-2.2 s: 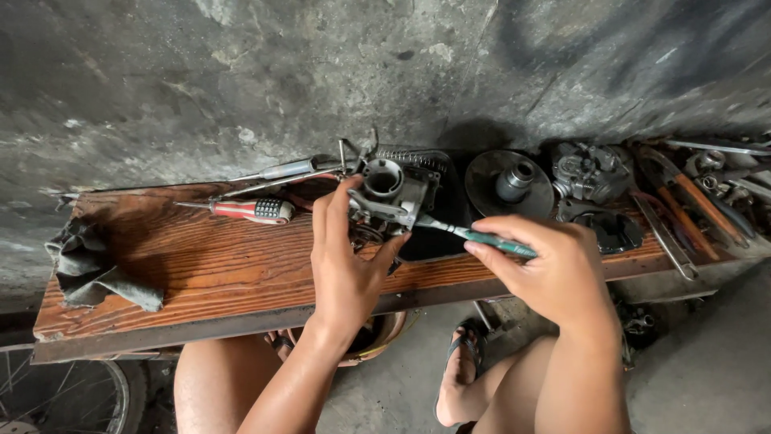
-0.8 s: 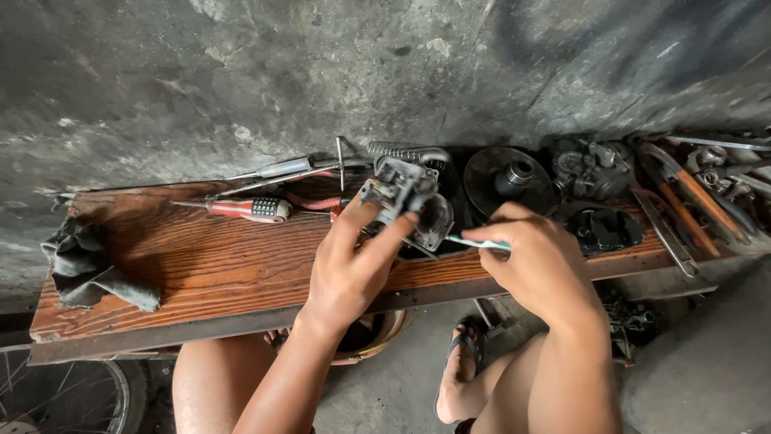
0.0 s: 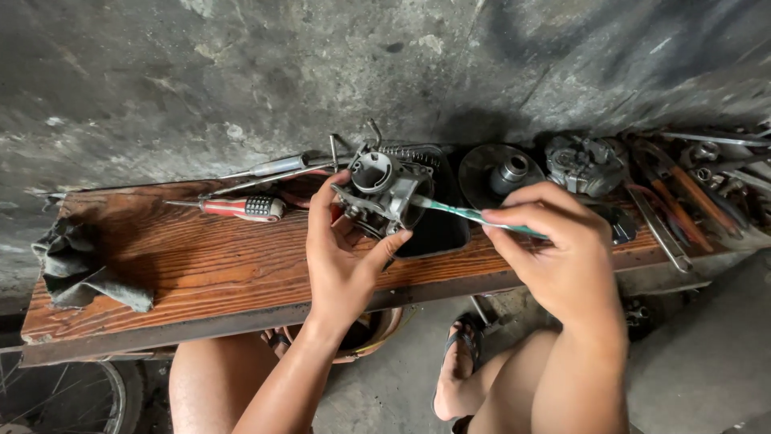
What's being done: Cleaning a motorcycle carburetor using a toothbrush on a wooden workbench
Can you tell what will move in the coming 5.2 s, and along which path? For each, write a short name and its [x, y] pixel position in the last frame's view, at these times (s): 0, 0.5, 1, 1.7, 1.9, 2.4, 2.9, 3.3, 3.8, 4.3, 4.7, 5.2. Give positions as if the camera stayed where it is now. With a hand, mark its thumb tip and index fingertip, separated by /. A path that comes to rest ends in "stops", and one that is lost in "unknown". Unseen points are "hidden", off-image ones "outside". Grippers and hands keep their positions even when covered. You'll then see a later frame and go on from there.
grey metal carburetor: [385, 192] [380, 190] [381, 192] [381, 194] [385, 196] [405, 205] [407, 208] [410, 208] [409, 205] [402, 200] [405, 205] [397, 197]
green and white toothbrush: [476, 216] [472, 222] [472, 217] [470, 216] [472, 221] [475, 230] [473, 237] [472, 239] [484, 222] [469, 230] [474, 232] [473, 222]
left hand: [407, 232]/[351, 178] [396, 226]/[341, 173] [397, 230]/[348, 172] [401, 233]/[349, 177] [407, 235]/[355, 180] [408, 244]/[379, 194] [405, 241]/[388, 215] [405, 244]/[396, 221] [407, 243]/[392, 212] [400, 244]/[382, 205] [401, 245]/[393, 213] [394, 233]/[373, 197]
right hand: [488, 220]/[486, 215] [480, 229]/[480, 222] [486, 221]/[487, 218] [482, 223]/[480, 215] [477, 227]/[476, 218] [471, 236]/[474, 221] [469, 249]/[469, 232] [474, 245]/[470, 256] [473, 221]/[480, 210] [461, 235]/[460, 234] [475, 237]/[473, 239] [461, 229]/[465, 215]

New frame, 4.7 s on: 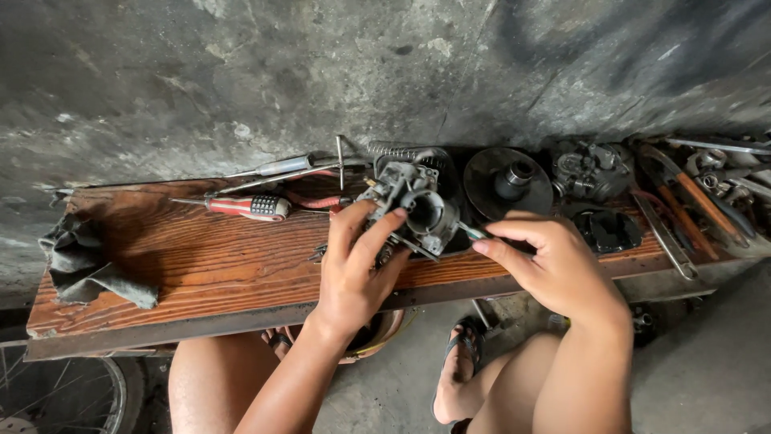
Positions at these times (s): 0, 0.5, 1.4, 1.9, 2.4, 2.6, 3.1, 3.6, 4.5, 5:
grey metal carburetor: [411, 206] [402, 199] [389, 195] [403, 202] [410, 205] [409, 207] [405, 201] [390, 198] [424, 205] [407, 213]
green and white toothbrush: [479, 235] [478, 225] [474, 237] [507, 209] [489, 214] [478, 226] [491, 222] [507, 223] [491, 166] [499, 157]
left hand: [405, 247]/[399, 215] [399, 235]/[380, 198] [390, 240]/[349, 168] [399, 238]/[383, 183] [413, 241]/[387, 185] [414, 241]/[390, 188] [415, 239]/[383, 178] [408, 233]/[359, 179] [415, 244]/[374, 175] [407, 244]/[381, 186]
right hand: [480, 240]/[478, 242] [466, 232]/[470, 218] [482, 242]/[478, 234] [513, 224]/[518, 206] [502, 225]/[508, 208] [490, 233]/[493, 219] [497, 233]/[501, 218] [517, 233]/[518, 216] [468, 200]/[465, 185] [527, 188]/[505, 170]

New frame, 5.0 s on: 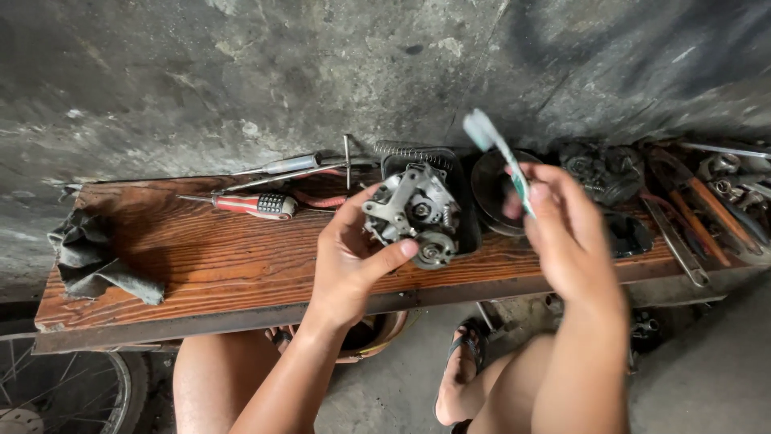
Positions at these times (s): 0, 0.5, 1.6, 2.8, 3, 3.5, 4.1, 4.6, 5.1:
grey metal carburetor: [413, 215] [410, 214] [414, 211] [399, 203] [403, 207] [410, 212] [401, 209] stops
green and white toothbrush: [507, 159] [484, 249] [494, 213] [486, 215] [493, 218] [500, 211] [494, 194] [483, 206] [503, 204]
left hand: [413, 246]/[387, 186] [413, 242]/[384, 185] [407, 231]/[412, 209] [393, 220]/[385, 209] [408, 231]/[388, 210] [429, 242]/[380, 194] [419, 239]/[369, 196] [417, 236]/[368, 201] [414, 236]/[364, 203]
right hand: [535, 190]/[513, 172] [484, 250]/[482, 242] [512, 239]/[504, 210] [502, 236]/[492, 218] [509, 237]/[497, 219] [510, 222]/[501, 205] [512, 215]/[511, 193] [495, 216]/[495, 197] [513, 216]/[517, 197]

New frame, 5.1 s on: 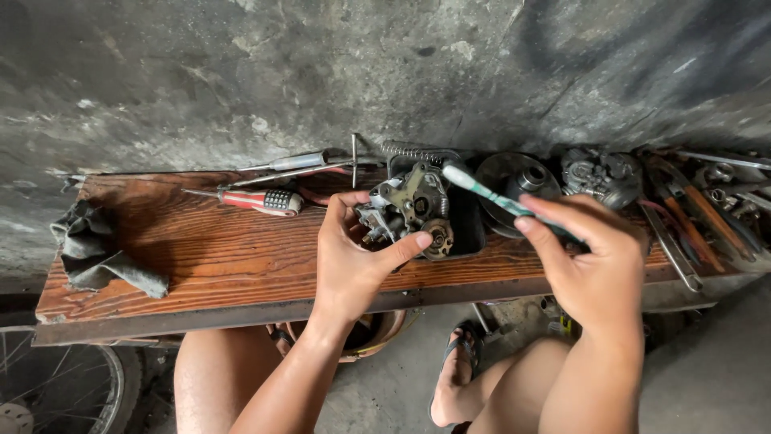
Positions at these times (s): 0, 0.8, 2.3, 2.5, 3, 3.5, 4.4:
grey metal carburetor: [407, 211] [406, 211] [418, 217] [424, 217] [429, 217] stops
green and white toothbrush: [511, 206] [525, 198] [505, 213] [504, 214] [514, 218] [519, 219] [528, 212]
left hand: [422, 235]/[372, 202] [426, 238]/[374, 202] [430, 248]/[397, 201] [437, 252]/[403, 208] [437, 252]/[408, 207] [433, 257]/[408, 211] [435, 257]/[410, 214]
right hand: [521, 217]/[525, 199] [538, 212]/[538, 196] [518, 224]/[519, 212] [514, 224]/[514, 214] [525, 227]/[526, 216] [526, 226]/[529, 215] [534, 221]/[538, 210]

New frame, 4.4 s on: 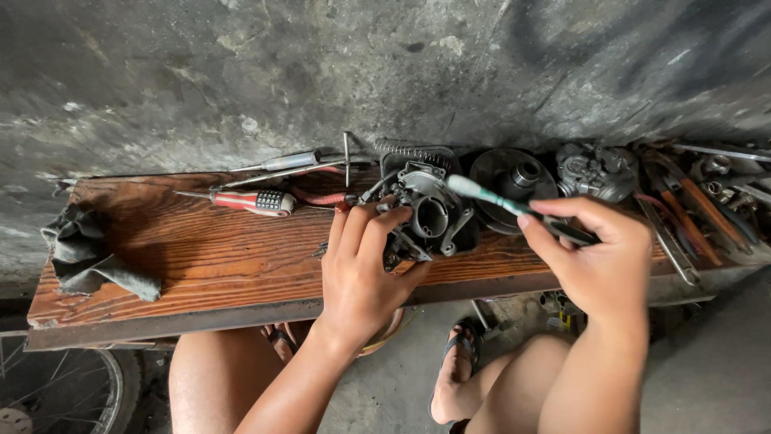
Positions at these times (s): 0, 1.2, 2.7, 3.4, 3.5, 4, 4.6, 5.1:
grey metal carburetor: [423, 217] [427, 220] [408, 214] [405, 213] [397, 210] [400, 213] [390, 208] [399, 205]
green and white toothbrush: [520, 209] [495, 203] [508, 212] [504, 221] [529, 199] [486, 240] [483, 224] [499, 220]
left hand: [428, 256]/[402, 212] [427, 247]/[398, 209] [419, 245]/[374, 199] [423, 245]/[373, 199] [413, 242]/[359, 191] [410, 250]/[356, 170] [398, 234]/[376, 188] [378, 212]/[378, 194]
right hand: [526, 217]/[531, 206] [502, 217]/[511, 202] [514, 221]/[525, 209] [504, 229]/[516, 216] [537, 207]/[553, 197] [477, 242]/[483, 240] [488, 230]/[492, 226] [504, 231]/[508, 212]

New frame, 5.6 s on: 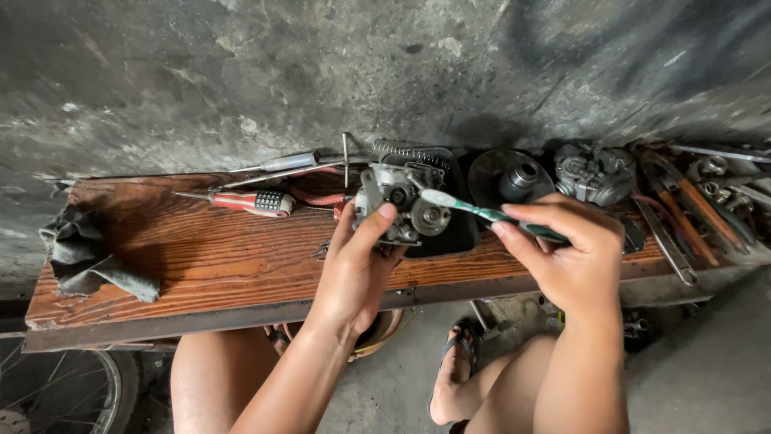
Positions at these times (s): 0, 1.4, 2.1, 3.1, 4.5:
grey metal carburetor: [401, 203] [396, 195] [390, 192] [376, 188] [408, 204]
green and white toothbrush: [493, 216] [461, 239] [463, 233] [471, 214] [476, 195]
left hand: [387, 211]/[379, 191] [373, 211]/[368, 183] [358, 211]/[357, 185] [367, 215]/[331, 173] [413, 265]/[383, 186]
right hand: [498, 222]/[505, 209] [470, 250]/[468, 229] [472, 245]/[473, 225] [479, 225]/[483, 210] [447, 215]/[461, 190]

